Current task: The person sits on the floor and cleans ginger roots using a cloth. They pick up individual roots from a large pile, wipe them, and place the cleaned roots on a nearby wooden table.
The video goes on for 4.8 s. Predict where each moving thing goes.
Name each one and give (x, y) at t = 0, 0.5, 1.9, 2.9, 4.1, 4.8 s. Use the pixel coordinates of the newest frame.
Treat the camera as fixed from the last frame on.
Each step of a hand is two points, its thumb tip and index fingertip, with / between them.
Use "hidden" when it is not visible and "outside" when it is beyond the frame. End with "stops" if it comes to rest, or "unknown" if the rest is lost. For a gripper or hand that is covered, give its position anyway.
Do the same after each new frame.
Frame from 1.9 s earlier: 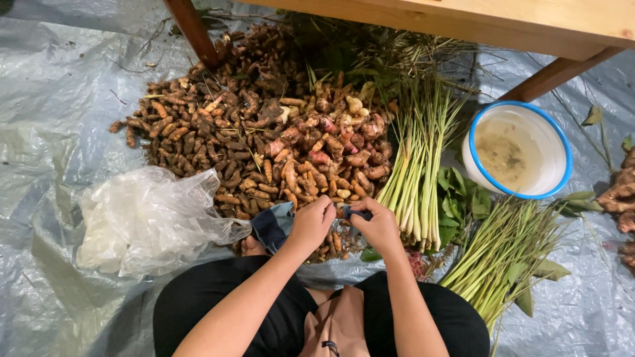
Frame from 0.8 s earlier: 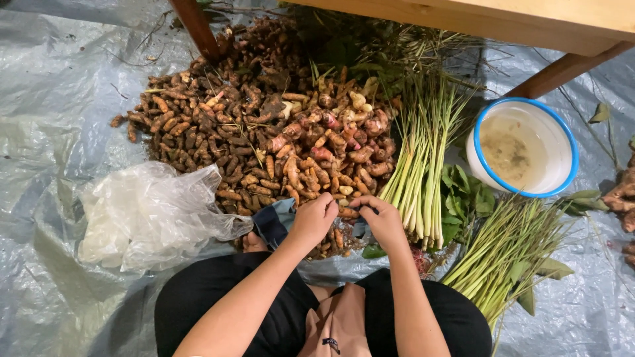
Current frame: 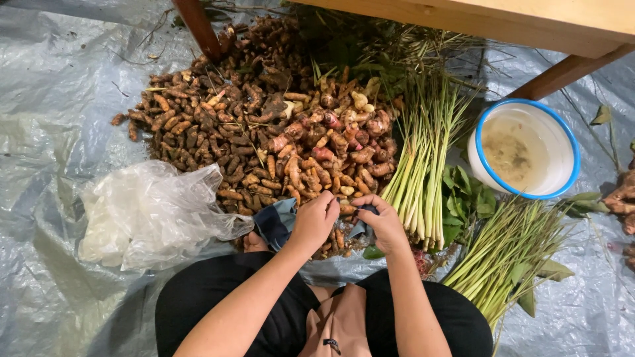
small blue-grey cloth: (363, 218) (362, 217) (356, 212) (361, 214) (359, 204) (376, 199)
orange-brown ginger root: (346, 208) (345, 206) (344, 205) (346, 206) hidden (360, 208)
left hand: (335, 198)/(332, 213) (334, 198)/(332, 211) (339, 204)/(333, 218) (341, 205)/(332, 218) (350, 207)/(352, 211) (359, 224)/(359, 229)
right hand: (356, 210)/(357, 199) (355, 208)/(358, 200) (354, 208)/(350, 203) (350, 218)/(350, 203) (365, 200)/(358, 200) (375, 192)/(365, 190)

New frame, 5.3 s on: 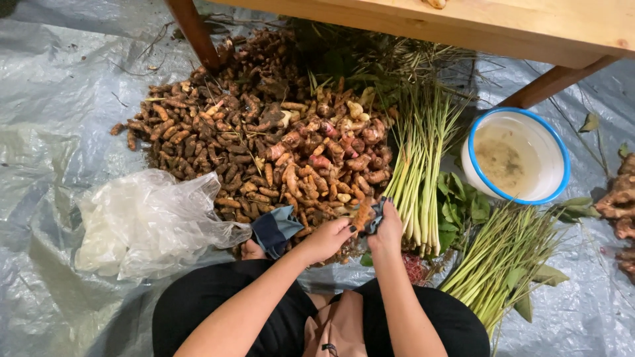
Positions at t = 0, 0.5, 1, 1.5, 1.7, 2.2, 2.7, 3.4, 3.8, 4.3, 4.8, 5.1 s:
small blue-grey cloth: (376, 215) (365, 205) (366, 211) (372, 208) (365, 208) (363, 215) (359, 216) (359, 218) (359, 218) (360, 219) (365, 218) (363, 215)
orange-brown ginger root: (362, 215) (348, 202) (353, 215) (348, 210) (342, 212) (345, 204) (342, 208) (343, 211) stops
left hand: (356, 233)/(349, 245) (342, 207)/(337, 208) (347, 212)/(353, 203) (341, 211)/(342, 194) (336, 206)/(341, 193) (336, 210)/(340, 195) (338, 213)/(344, 193) (338, 217)/(347, 195) (338, 219)/(347, 198) (337, 217)/(347, 197) (342, 218)/(342, 207) (341, 217)/(342, 210)
right hand: (386, 201)/(378, 203) (362, 199)/(358, 203) (374, 195)/(363, 209) (367, 199)/(363, 209) (361, 203)/(353, 209) (368, 201)/(357, 197) (347, 209)/(348, 202) (346, 211)/(349, 207) (346, 211)/(350, 209) (350, 207)/(351, 204) (369, 211)/(366, 203) (353, 210)/(355, 206)

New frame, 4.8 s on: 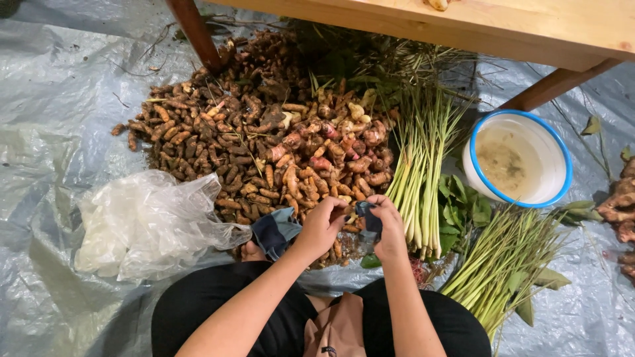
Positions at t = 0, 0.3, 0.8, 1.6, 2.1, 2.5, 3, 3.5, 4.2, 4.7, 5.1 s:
small blue-grey cloth: (369, 216) (367, 213) (364, 214) (360, 213) (346, 206) (354, 204) (366, 201) (362, 203) (356, 207) (414, 92) outside
orange-brown ginger root: (347, 208) (348, 210) (349, 213) (345, 202) (326, 202) (356, 217) (353, 205) (352, 200) (339, 185) (396, 62) outside
left hand: (345, 215)/(346, 204) (344, 215)/(346, 207) (347, 217)/(346, 207) (341, 209)/(349, 200) (319, 195)/(315, 193) (347, 223)/(347, 213) (351, 218)/(347, 213) (344, 220)/(342, 218) (341, 180)/(339, 156) (330, 131)/(339, 124) (331, 139)/(338, 135)
right hand: (373, 208)/(370, 201) (356, 208)/(359, 204) (376, 199)/(365, 203) (368, 199)/(360, 195) (332, 216)/(333, 197) (370, 200)/(368, 211) (363, 208)/(364, 191) (351, 205)/(351, 191) (346, 204)/(343, 190) (396, 92)/(401, 80) outside

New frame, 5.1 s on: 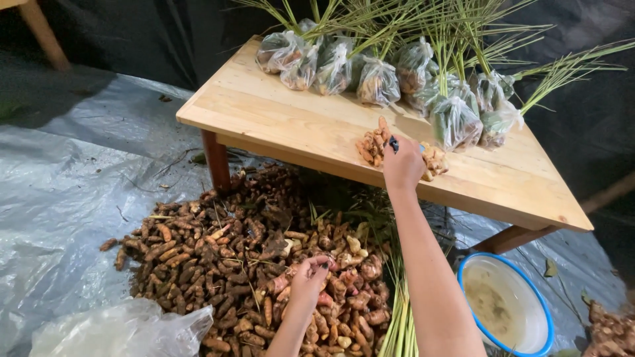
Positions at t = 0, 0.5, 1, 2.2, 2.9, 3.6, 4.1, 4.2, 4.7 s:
small blue-grey cloth: (393, 145) (391, 151) (386, 261) (355, 306) (371, 330) (361, 326) (355, 328) (361, 326) (346, 338)
long orange-brown ginger root: hidden hidden hidden hidden (342, 316) (339, 321) (340, 326) (339, 323) (332, 325)
left hand: (324, 266)/(329, 263) (326, 267)/(331, 264) (332, 295)/(332, 288) (322, 324)/(323, 318) (334, 325)/(331, 312) (340, 332)/(335, 317) (338, 318)/(335, 326) (333, 315)/(334, 323) (332, 315)/(329, 318)
right hand: (390, 145)/(396, 136) (381, 150)/(395, 138) (393, 251)/(391, 248) (352, 314)/(356, 303) (377, 315)/(379, 316) (361, 323)/(362, 312) (352, 326)/(352, 312) (359, 322)/(355, 316) (341, 328)/(338, 320)

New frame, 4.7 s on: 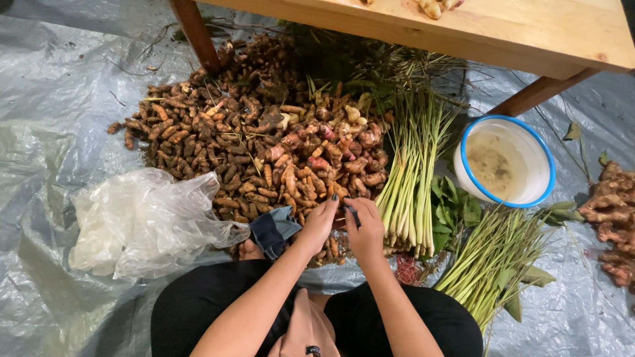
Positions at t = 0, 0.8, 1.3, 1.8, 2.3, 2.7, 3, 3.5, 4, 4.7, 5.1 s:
small blue-grey cloth: (353, 215) (368, 206) (359, 218) (352, 219) (334, 230) (354, 222) (354, 226) (354, 228) (351, 224) (348, 220) (361, 224)
long orange-brown ginger root: (340, 205) (338, 196) (342, 207) (339, 203) (330, 201) (335, 200) (332, 211) (332, 209) (330, 202) (328, 200) (332, 204)
left hand: (339, 196)/(338, 200) (339, 201)/(334, 200) (336, 199)/(332, 199) (338, 199)/(339, 204) (332, 201)/(328, 208) (335, 202)/(332, 201) (324, 198)/(318, 193) (327, 194)/(317, 192) (343, 219)/(333, 209) (336, 217)/(331, 206) (333, 202)/(330, 204)
right hand: (348, 207)/(345, 200) (347, 213)/(341, 210) (363, 211)/(360, 206) (347, 212)/(344, 206) (340, 221)/(332, 218) (351, 220)/(345, 215) (352, 223)/(351, 219) (358, 219)/(354, 213) (355, 216)/(359, 209) (364, 209)/(364, 208) (360, 218)/(371, 223)

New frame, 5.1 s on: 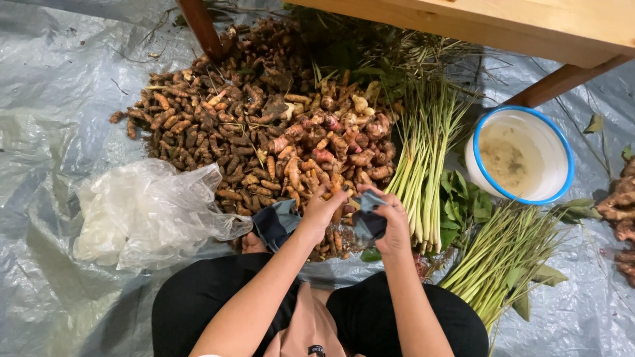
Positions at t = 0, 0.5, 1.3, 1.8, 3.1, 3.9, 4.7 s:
small blue-grey cloth: (370, 213) (368, 215) (349, 210) (343, 215) (346, 212) (365, 219) (358, 205)
left hand: (342, 190)/(338, 193) (324, 185)/(336, 191) (327, 186)/(338, 192) (331, 187)/(342, 201) (326, 184)/(337, 189) (311, 185)/(328, 189) (331, 185)/(330, 185)
right hand: (370, 207)/(381, 212) (363, 202)/(369, 202) (346, 211)/(344, 201) (335, 217)/(339, 201) (346, 211)/(341, 204) (375, 200)/(366, 202) (358, 205)/(359, 196)

